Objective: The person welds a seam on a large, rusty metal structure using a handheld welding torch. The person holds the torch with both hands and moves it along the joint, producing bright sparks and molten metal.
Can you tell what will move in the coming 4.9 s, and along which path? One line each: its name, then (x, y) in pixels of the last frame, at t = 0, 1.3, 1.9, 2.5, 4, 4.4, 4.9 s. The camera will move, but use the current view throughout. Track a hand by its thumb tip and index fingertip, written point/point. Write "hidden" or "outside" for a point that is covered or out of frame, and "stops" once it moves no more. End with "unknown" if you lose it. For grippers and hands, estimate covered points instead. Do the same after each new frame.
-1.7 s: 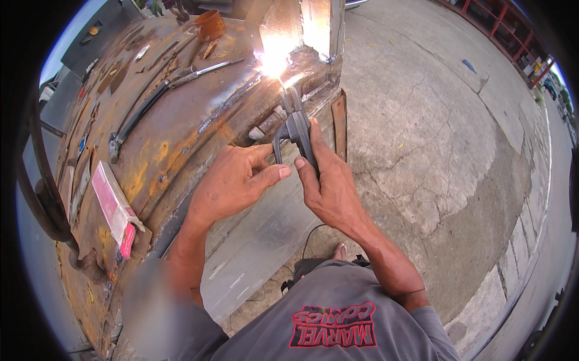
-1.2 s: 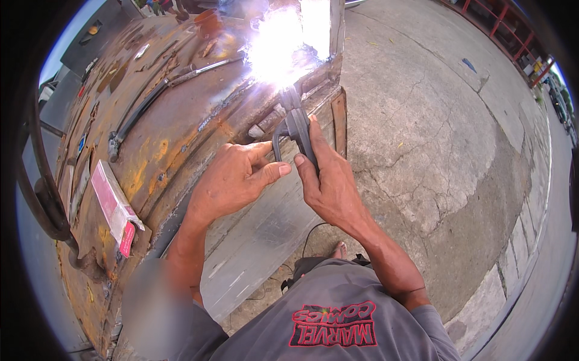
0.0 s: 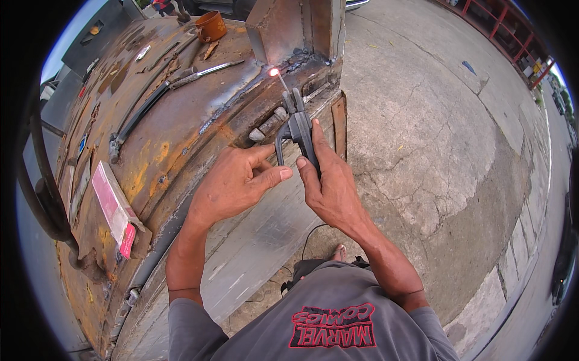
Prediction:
left hand: (291, 173)/(274, 169) (291, 175)/(279, 147) (292, 178)/(278, 150) (288, 172)/(271, 151) (295, 180)/(274, 148) (291, 177)/(270, 151) (290, 176)/(271, 146)

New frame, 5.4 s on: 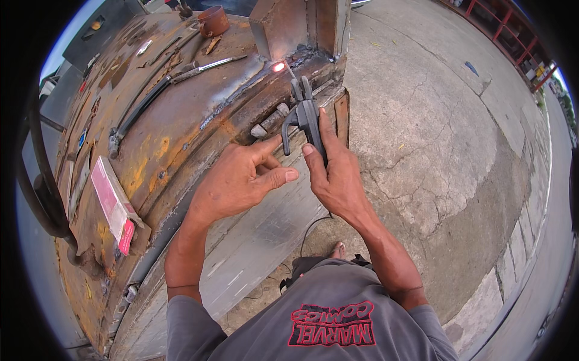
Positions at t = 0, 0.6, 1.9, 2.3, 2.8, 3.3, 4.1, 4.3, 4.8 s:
left hand: (296, 177)/(276, 141) (297, 177)/(275, 150) (293, 171)/(272, 148) (293, 170)/(272, 147) (293, 170)/(270, 143) (295, 177)/(278, 143) (301, 186)/(284, 137) stops
right hand: (308, 148)/(326, 110) (307, 150)/(324, 111) (304, 155)/(320, 117) (305, 154)/(319, 116) (304, 152)/(317, 115) (309, 153)/(326, 112) (319, 147)/(332, 118) (324, 148)/(334, 118) (320, 146)/(328, 123)

